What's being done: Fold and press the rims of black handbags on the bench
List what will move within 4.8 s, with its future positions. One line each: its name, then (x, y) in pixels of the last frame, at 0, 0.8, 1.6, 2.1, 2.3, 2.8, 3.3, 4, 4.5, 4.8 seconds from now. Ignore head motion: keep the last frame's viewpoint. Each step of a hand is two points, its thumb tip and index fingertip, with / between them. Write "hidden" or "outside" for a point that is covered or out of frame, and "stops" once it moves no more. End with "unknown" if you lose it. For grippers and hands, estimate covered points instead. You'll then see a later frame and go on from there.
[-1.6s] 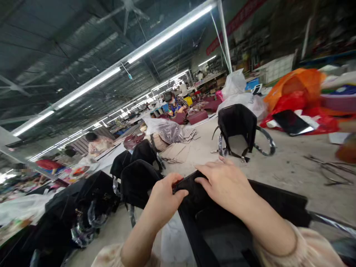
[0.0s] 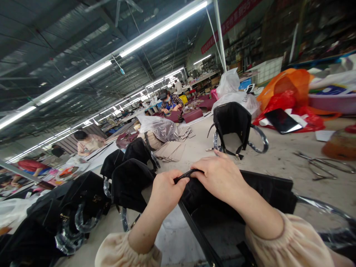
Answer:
black handbag with plastic-wrapped handles: (228, 217) (224, 217) (226, 218) (222, 217) (223, 217) (223, 218) stops
right hand: (195, 171)/(196, 175) (189, 172)/(190, 177) (193, 166)/(194, 174) (187, 176)/(185, 174) (187, 174)/(184, 171) (186, 176)/(184, 175) (180, 180)/(187, 183) (194, 174)/(195, 176) (196, 162)/(197, 170) (191, 168)/(195, 174)

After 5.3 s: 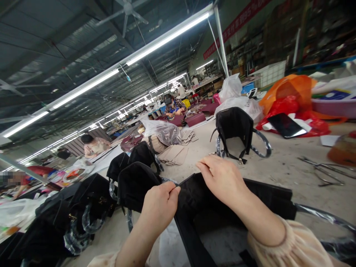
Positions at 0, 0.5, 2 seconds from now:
left hand: (176, 188)/(172, 201) (160, 175)/(174, 201) (180, 187)/(173, 200)
right hand: (200, 164)/(201, 169) (197, 171)/(199, 179) (195, 172)/(199, 175)

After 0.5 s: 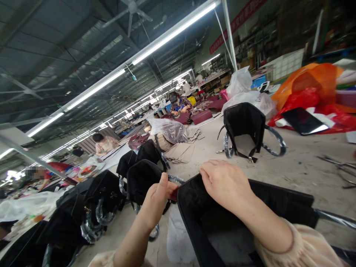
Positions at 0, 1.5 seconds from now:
left hand: (167, 172)/(181, 198) (187, 185)/(180, 197)

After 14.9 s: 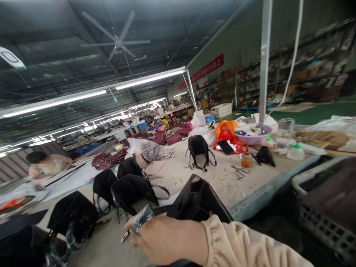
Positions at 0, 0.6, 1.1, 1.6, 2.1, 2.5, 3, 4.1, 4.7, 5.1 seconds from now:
black handbag with plastic-wrapped handles: hidden (189, 218) (179, 216) (187, 212) (187, 200) (186, 201) (186, 196) (185, 199) stops

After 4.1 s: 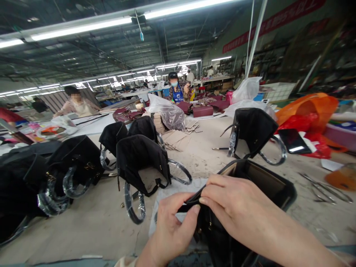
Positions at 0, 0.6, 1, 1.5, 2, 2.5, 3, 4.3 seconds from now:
black handbag with plastic-wrapped handles: (239, 219) (239, 218) (240, 219) (240, 217) (238, 217) (235, 216) (236, 214) (235, 212)
left hand: (196, 207)/(201, 200) (195, 203)/(201, 202) (195, 201)/(200, 204) (195, 200)/(196, 208) (195, 200)/(197, 208) (195, 200)/(196, 204) (197, 195)/(198, 198) (200, 198)/(199, 204)
right hand: (208, 196)/(211, 208) (207, 194)/(211, 209) (206, 195)/(211, 206) (216, 186)/(222, 194) (213, 182)/(220, 191) (214, 181)/(218, 190) (219, 182)/(223, 189) (221, 176)/(222, 174)

